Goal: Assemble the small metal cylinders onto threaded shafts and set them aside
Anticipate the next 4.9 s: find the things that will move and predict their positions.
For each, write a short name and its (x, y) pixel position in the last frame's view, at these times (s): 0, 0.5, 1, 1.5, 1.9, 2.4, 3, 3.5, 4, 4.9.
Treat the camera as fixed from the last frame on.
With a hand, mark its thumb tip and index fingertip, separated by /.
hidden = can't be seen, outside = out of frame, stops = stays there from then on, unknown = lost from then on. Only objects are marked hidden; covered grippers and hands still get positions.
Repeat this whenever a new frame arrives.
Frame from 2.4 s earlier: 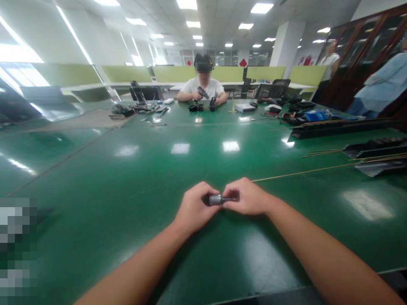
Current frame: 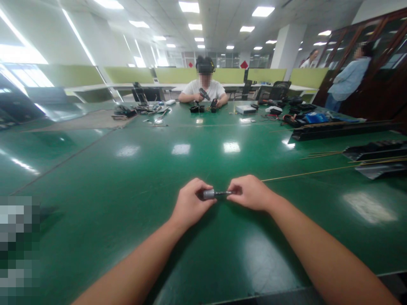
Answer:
metal cylinder with black threaded shaft: (210, 194) (209, 193) (209, 194) (206, 190) (206, 183) (202, 187) (123, 208) (84, 234) (8, 284) (8, 284)
small dark metal nut: (229, 193) (229, 193) (229, 192) (230, 191) (230, 191) (223, 193) (220, 196) hidden hidden hidden
left hand: (213, 199)/(211, 192) (212, 198)/(211, 191) (212, 198)/(210, 191) (213, 195)/(207, 188) (213, 186)/(209, 184) (209, 190)/(206, 185) (152, 208)/(146, 197) unknown
right hand: (230, 198)/(230, 196) (230, 197)/(230, 195) (231, 197)/(231, 195) (231, 197)/(232, 196) (229, 199)/(231, 197) (221, 199)/(224, 196) (215, 200)/(219, 196) (209, 205)/(214, 201) (218, 214)/(226, 215) (220, 227)/(226, 224)

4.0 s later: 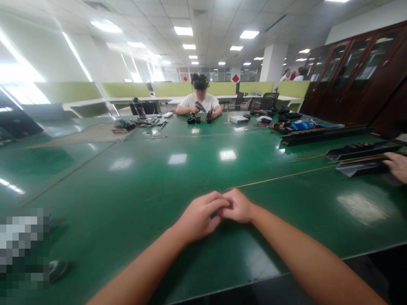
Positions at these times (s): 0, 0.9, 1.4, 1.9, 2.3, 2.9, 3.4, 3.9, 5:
metal cylinder with black threaded shaft: (55, 270) (55, 270) (78, 252) (92, 240) (216, 214) (215, 214) (215, 217) (217, 213) (214, 211)
right hand: (218, 214)/(226, 214) (220, 225)/(226, 223) (221, 226)/(223, 222) (220, 227)/(223, 222) (227, 213)/(231, 213) (222, 219)/(232, 215) (222, 222)/(231, 216) (227, 215)/(228, 211) (225, 214)/(222, 210)

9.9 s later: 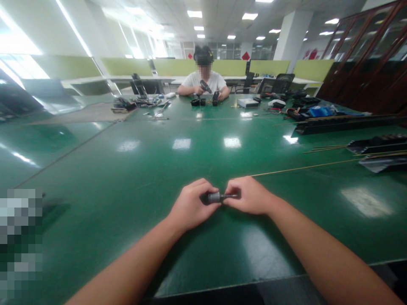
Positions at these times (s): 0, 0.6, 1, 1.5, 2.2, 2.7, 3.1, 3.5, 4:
metal cylinder with black threaded shaft: (214, 197) (214, 197) (213, 196) (213, 196) (211, 194) (211, 193) (210, 193) (209, 193) (203, 185)
left hand: (217, 202)/(217, 196) (217, 202)/(217, 196) (217, 201)/(216, 195) (216, 200)/(216, 194) (214, 198)/(214, 192) (214, 198)/(213, 192) (213, 198)/(213, 191) (213, 197)/(212, 190) (209, 189)/(204, 181)

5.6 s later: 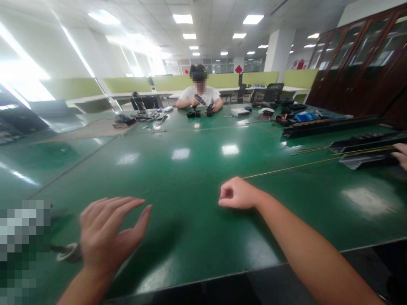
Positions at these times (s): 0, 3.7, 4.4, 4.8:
metal cylinder with black threaded shaft: (70, 252) (119, 205) (203, 199) (205, 200)
left hand: (149, 214)/(146, 206) (130, 205)/(126, 196) (206, 205)/(207, 198) (211, 207)/(212, 197)
right hand: (221, 205)/(223, 204) (218, 208)/(219, 207) (230, 189)/(220, 189) (224, 204)/(216, 198)

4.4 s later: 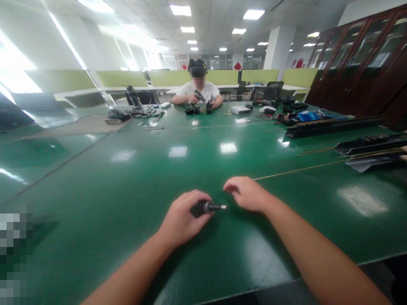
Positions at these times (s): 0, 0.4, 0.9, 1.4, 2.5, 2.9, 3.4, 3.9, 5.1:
metal cylinder with black threaded shaft: (207, 207) (210, 207) (211, 208) (211, 207) (209, 207) (209, 206) (207, 204) (205, 203) (202, 198)
left hand: (209, 211)/(211, 203) (215, 214)/(216, 202) (213, 212)/(218, 202) (214, 213)/(216, 202) (215, 213)/(216, 202) (214, 212)/(215, 201) (212, 210)/(213, 200) (210, 209)/(211, 197) (208, 204)/(206, 192)
right hand: (234, 193)/(224, 193) (229, 210)/(220, 204) (224, 217)/(220, 210) (222, 213)/(219, 210) (224, 211)/(224, 209) (224, 210)/(224, 209) (225, 208)/(225, 206) (227, 204)/(227, 203) (230, 199)/(231, 197)

